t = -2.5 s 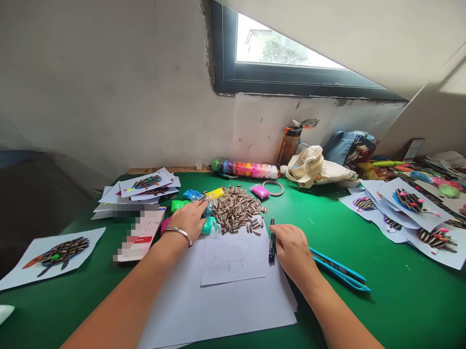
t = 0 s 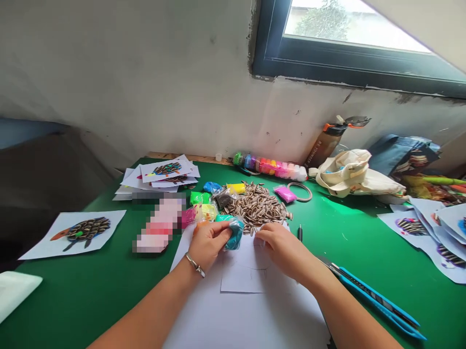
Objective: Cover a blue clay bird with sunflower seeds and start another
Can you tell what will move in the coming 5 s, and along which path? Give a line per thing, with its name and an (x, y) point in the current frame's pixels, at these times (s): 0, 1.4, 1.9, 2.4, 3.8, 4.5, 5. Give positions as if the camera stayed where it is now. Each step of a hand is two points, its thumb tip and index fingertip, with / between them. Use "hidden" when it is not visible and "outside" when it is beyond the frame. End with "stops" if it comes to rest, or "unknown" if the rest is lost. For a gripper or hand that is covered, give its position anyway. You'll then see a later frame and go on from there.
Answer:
teal clay packet: (233, 234) (227, 232) (228, 230) (228, 228) (231, 234) (244, 236) (244, 241)
left hand: (237, 228)/(241, 226) (231, 228)/(232, 223) (231, 226)/(230, 220) (229, 224)/(227, 219) (235, 229)/(236, 226) (247, 241)/(248, 236) (248, 242)/(251, 239)
right hand: (265, 242)/(255, 247) (283, 234)/(276, 240) (274, 234)/(262, 231) (266, 235)/(255, 233) (252, 229)/(247, 218) (240, 246)/(248, 233) (241, 250)/(245, 236)

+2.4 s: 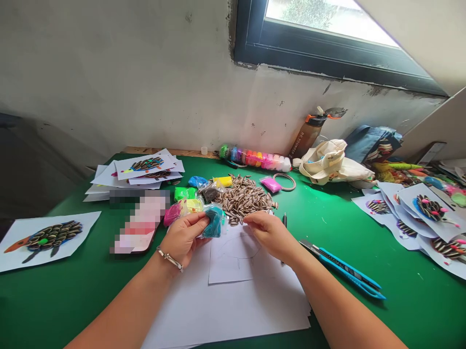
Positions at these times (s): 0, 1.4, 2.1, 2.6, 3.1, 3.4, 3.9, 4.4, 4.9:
teal clay packet: (214, 222) (218, 228) (230, 229) (230, 234) (230, 238) (228, 241) (230, 246) (228, 254) (229, 250)
left hand: (215, 218)/(214, 213) (221, 222)/(223, 220) (233, 233)/(235, 228) (234, 234)/(238, 231) (238, 241)/(241, 237) (235, 239)/(238, 246) (235, 241)/(233, 256) (233, 240)/(235, 249) (235, 241)/(233, 256)
right hand: (253, 226)/(242, 225) (239, 221)/(233, 211) (226, 238)/(234, 226) (227, 242)/(231, 229) (235, 240)/(233, 239) (236, 241)/(235, 243) (240, 242)/(243, 249) (239, 243)/(248, 251) (237, 243)/(236, 248)

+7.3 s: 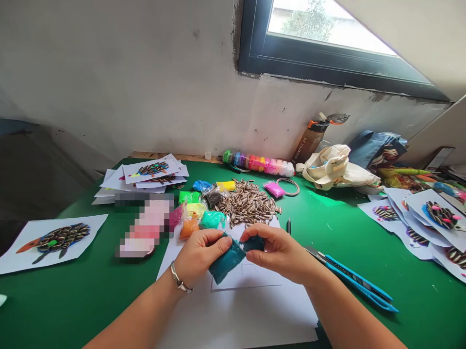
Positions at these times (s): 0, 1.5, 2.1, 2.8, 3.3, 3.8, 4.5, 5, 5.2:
teal clay packet: (226, 260) (202, 201) stops
piece of teal clay: (254, 244) hidden hidden hidden hidden hidden (245, 235) (249, 249) (247, 239)
left hand: (237, 239)/(227, 255) (205, 195)/(201, 182) (228, 210)/(258, 209) (216, 213)/(253, 212) (214, 212)/(234, 198) (218, 214)/(248, 204) (254, 234)/(260, 229) (252, 233)/(259, 240) (256, 238)/(261, 239)
right hand: (248, 257)/(242, 245) (259, 220)/(254, 227) (226, 246)/(230, 209) (213, 246)/(223, 198) (192, 271)/(195, 217) unknown

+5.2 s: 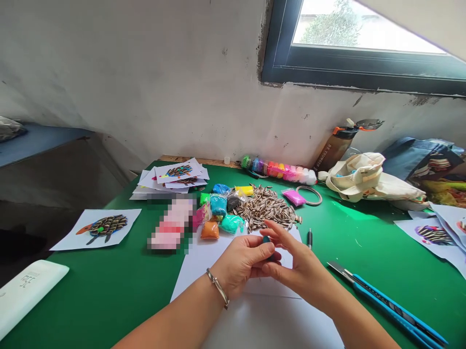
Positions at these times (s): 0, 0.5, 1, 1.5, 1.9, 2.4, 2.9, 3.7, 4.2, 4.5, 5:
piece of teal clay: (267, 243) (267, 251) (270, 245) (271, 241) (271, 240) (269, 242) (273, 251) (273, 245) (273, 250) stops
left hand: (277, 243)/(282, 245) (273, 239)/(277, 249) (274, 239)/(278, 247) (276, 239)/(279, 237) (277, 244)/(274, 240) (274, 245)/(272, 247) (277, 247)/(275, 255) (274, 243)/(270, 253) (274, 247)/(273, 254) (275, 246)/(272, 255) (274, 246)/(268, 259)
right hand: (267, 261)/(263, 227) (266, 255)/(259, 236) (268, 257)/(265, 224) (272, 248)/(268, 234) (275, 240)/(270, 243) (271, 243)/(269, 247) (272, 242)/(272, 251) (271, 250)/(271, 254) (273, 242)/(274, 254) (271, 252)/(270, 256) (267, 258)/(267, 261)

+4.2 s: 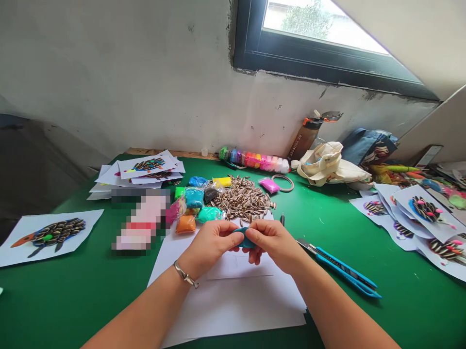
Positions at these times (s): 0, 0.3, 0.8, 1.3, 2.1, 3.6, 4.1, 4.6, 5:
left hand: (247, 235)/(246, 241) (247, 234)/(245, 243) (246, 233)/(241, 246) (249, 237)/(245, 244) (248, 229)/(247, 248) (244, 227)/(240, 241) (244, 230)/(240, 243) (247, 225)/(244, 239) (249, 231)/(248, 227)
right hand: (245, 229)/(247, 241) (243, 240)/(243, 244) (240, 245)/(241, 248) (246, 236)/(245, 245) (246, 230)/(242, 237) (241, 237)/(243, 242) (241, 237)/(241, 244) (243, 234)/(243, 238) (244, 240)/(243, 242)

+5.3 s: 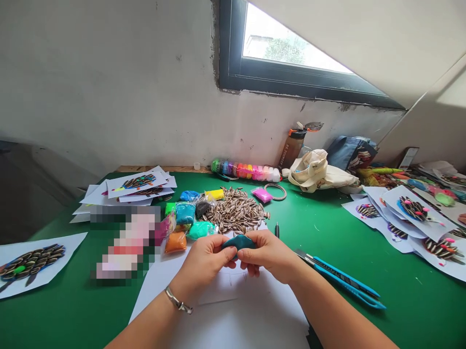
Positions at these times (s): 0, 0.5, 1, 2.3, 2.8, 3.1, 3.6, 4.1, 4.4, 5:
piece of teal clay: (240, 244) (238, 245) (238, 255) (236, 248) (236, 250) (232, 259) (226, 264) (229, 262) stops
left hand: (242, 249)/(240, 255) (241, 244)/(241, 243) (240, 247)/(238, 259) (238, 252)/(238, 250) (229, 239)/(230, 241) (215, 241)/(217, 241) (215, 259)/(220, 259) stops
right hand: (238, 257)/(240, 259) (237, 252)/(240, 255) (236, 247)/(236, 251) (237, 260)/(236, 249) (237, 251)/(239, 252) (232, 253)/(237, 262) (228, 258)/(234, 269) (237, 258)/(237, 261) (241, 257)/(244, 261) (246, 255)/(253, 261)

